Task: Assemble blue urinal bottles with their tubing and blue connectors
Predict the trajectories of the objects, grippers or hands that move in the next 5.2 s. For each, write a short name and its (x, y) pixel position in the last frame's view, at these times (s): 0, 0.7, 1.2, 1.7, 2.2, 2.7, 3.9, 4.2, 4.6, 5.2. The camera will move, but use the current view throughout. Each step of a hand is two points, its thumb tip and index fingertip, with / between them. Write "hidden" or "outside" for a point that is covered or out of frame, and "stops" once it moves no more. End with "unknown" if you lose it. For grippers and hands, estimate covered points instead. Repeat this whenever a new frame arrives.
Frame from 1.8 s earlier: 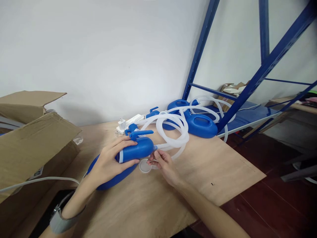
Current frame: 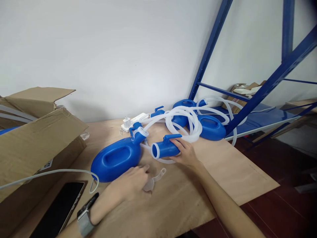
blue urinal receiver cup with handle: (166, 148) (148, 151) (149, 154) (152, 151) (150, 155) (150, 154) (152, 167) (152, 167) (155, 163) (153, 162)
translucent cap with strap: (150, 184) (131, 148) (135, 153) (137, 152) (136, 151) (137, 153) hidden hidden (141, 159) (138, 157)
translucent corrugated hose: (183, 126) (176, 134) (178, 137) (175, 136) (176, 140) (180, 139) (185, 148) (186, 148) (184, 147) (183, 144)
left hand: (149, 192)/(154, 181) (139, 144)/(133, 138) (150, 153)/(141, 139) (149, 171)/(153, 162) (140, 148)/(136, 161) (142, 148)/(143, 156) (150, 156)/(149, 162) (152, 157)/(152, 163) (153, 165)/(157, 153) (148, 166)/(146, 145)
right hand: (168, 153)/(168, 139) (143, 160)/(147, 139) (146, 161)/(148, 145) (149, 164)/(151, 139) (151, 160)/(148, 145) (151, 161)/(158, 145) (153, 163)/(154, 162) (153, 165)/(153, 167) (161, 154)/(155, 150) (149, 176)/(163, 144)

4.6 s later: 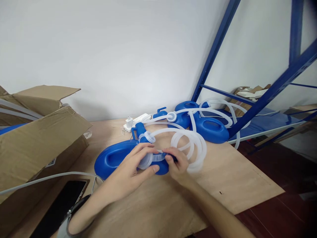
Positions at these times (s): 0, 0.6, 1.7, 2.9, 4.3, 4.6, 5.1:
blue urinal receiver cup with handle: (158, 164) (157, 164) (158, 152) (147, 145) (88, 116) (88, 108) (84, 102)
translucent cap with strap: (145, 160) (142, 158) (142, 148) (132, 132) (78, 121) hidden hidden
blue oval urinal bottle: (115, 160) (115, 160) (123, 164) (134, 171) (123, 132) (120, 121) (110, 116)
translucent corrugated hose: (189, 149) (188, 146) (192, 140) (210, 156) (145, 94) (136, 84) (126, 95)
translucent cap with strap: (150, 137) (150, 137) (150, 137) hidden hidden hidden (141, 126)
translucent corrugated hose: hidden hidden hidden hidden (169, 161) (170, 162) (176, 165)
left hand: (157, 166)/(161, 154) (151, 167)/(149, 145) (115, 164)/(119, 150) (141, 146)/(143, 140) (107, 122)/(92, 128) (102, 113)/(91, 120) (97, 106)/(85, 111)
right hand: (164, 156)/(159, 152) (151, 177)/(168, 145) (168, 159)/(166, 143) (159, 162)/(165, 122) (166, 168)/(155, 157) (165, 166)/(160, 158) (167, 168)/(169, 158)

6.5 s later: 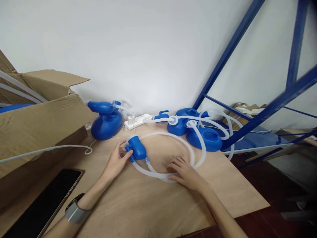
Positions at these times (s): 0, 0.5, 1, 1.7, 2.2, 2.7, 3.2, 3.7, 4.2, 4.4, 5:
blue urinal receiver cup with handle: (137, 148) (143, 150) (144, 156) (148, 162) (148, 162) (149, 170) (144, 162) (133, 160) (133, 165) (133, 164) (131, 159)
translucent cap with strap: (132, 138) (136, 138) (136, 147) (130, 148) (137, 140) stops
white plastic ring: hidden hidden hidden (137, 156) (137, 155) (131, 162) (120, 161) hidden hidden hidden hidden
translucent corrugated hose: (171, 178) (186, 180) (196, 179) (193, 170) (193, 170) (195, 169) (194, 172) (189, 170) (193, 171) (192, 172) (190, 175)
left hand: (134, 149)/(128, 142) (138, 159)/(132, 153) (133, 156)/(135, 148) (118, 152)/(122, 152) (135, 163)/(136, 160) (132, 162)/(125, 170) (127, 155)/(127, 153) (126, 155)/(126, 154) (124, 164)/(125, 156) (123, 164)/(124, 156) (120, 150)/(118, 162)
right hand: (167, 177)/(167, 171) (140, 164)/(142, 143) (141, 170)/(144, 148) (148, 175)/(144, 155) (148, 178)/(144, 154) (154, 185)/(145, 162) (146, 178)/(143, 152) (151, 159)/(147, 146) (150, 151)/(147, 160) (150, 151)/(150, 158) (153, 154)/(150, 155)

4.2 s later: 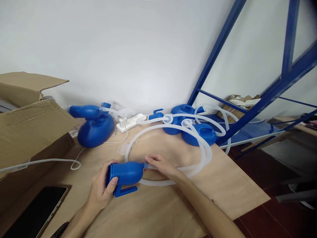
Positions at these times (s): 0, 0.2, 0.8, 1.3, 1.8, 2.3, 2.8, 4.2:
blue urinal receiver cup with handle: (126, 173) (126, 172) (124, 166) (123, 167) (123, 165) (127, 167) (122, 164) (106, 163)
translucent corrugated hose: (191, 173) (190, 175) (188, 178) (189, 178) (189, 179) (191, 179) (193, 179) (189, 180)
left hand: (114, 174)/(116, 164) (113, 174)/(115, 164) (109, 159)/(108, 172) (107, 157)/(109, 171) (108, 155)/(109, 170) (115, 162)/(115, 168) (108, 158)/(109, 163) (99, 157)/(94, 159)
right hand: (144, 156)/(142, 165) (144, 155)/(144, 163) (147, 159)/(144, 160) (145, 163)/(141, 160) (145, 162)/(140, 158) (148, 156)/(147, 163) (156, 160)/(145, 147) (153, 157)/(161, 164)

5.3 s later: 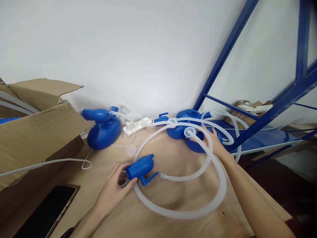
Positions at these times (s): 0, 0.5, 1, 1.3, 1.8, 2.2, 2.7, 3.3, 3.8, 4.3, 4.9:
blue urinal receiver cup with handle: (140, 167) (142, 167) (153, 174) stops
translucent corrugated hose: hidden (196, 213) (195, 223) (192, 224) (189, 223) (189, 222) (189, 222) (187, 220) stops
blue oval urinal bottle: hidden (189, 156) (184, 158) (183, 158) (183, 161) (184, 160) (183, 159) (184, 160) (183, 159) (185, 161) (186, 160)
left hand: (135, 175)/(133, 165) (135, 178)/(135, 166) (166, 162)/(163, 138) (168, 155)/(163, 144) (168, 155)/(160, 147) (170, 158)/(164, 147) (169, 159)/(164, 147) (169, 164)/(166, 147) (171, 162)/(164, 146) (157, 157)/(162, 140) (159, 156)/(168, 144)

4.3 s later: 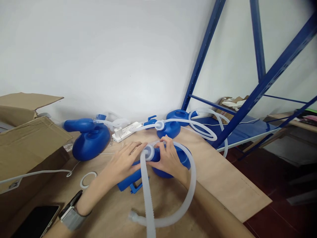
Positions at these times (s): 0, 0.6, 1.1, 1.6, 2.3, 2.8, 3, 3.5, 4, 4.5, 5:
translucent corrugated hose: (169, 220) (172, 219) (171, 220) (170, 221) (170, 224) (166, 222) (170, 213) (169, 219) stops
blue oval urinal bottle: (172, 161) (173, 160) (172, 161) (172, 162) (172, 163) (177, 162) (178, 161) (178, 161) (177, 160) (180, 159) (180, 158)
white plastic ring: hidden hidden hidden hidden hidden (153, 154) (154, 153) (155, 154) (151, 156) (119, 165) (106, 176)
left hand: (144, 161)/(148, 144) (146, 160)/(154, 147) (145, 159)/(153, 146) (149, 158)/(155, 145) (145, 159)/(154, 147) (137, 148)/(141, 137) (135, 154)/(143, 144) (160, 165)/(154, 165) (158, 162)/(145, 164) (125, 168)/(118, 178) (110, 172)/(114, 166)
right hand: (145, 161)/(155, 146) (147, 160)/(150, 146) (149, 158)/(151, 146) (148, 158)/(151, 146) (147, 160)/(152, 150) (151, 162)/(155, 149) (152, 164)/(156, 148) (153, 163)/(155, 147) (153, 166)/(156, 151) (155, 159)/(159, 146) (154, 167)/(148, 163)

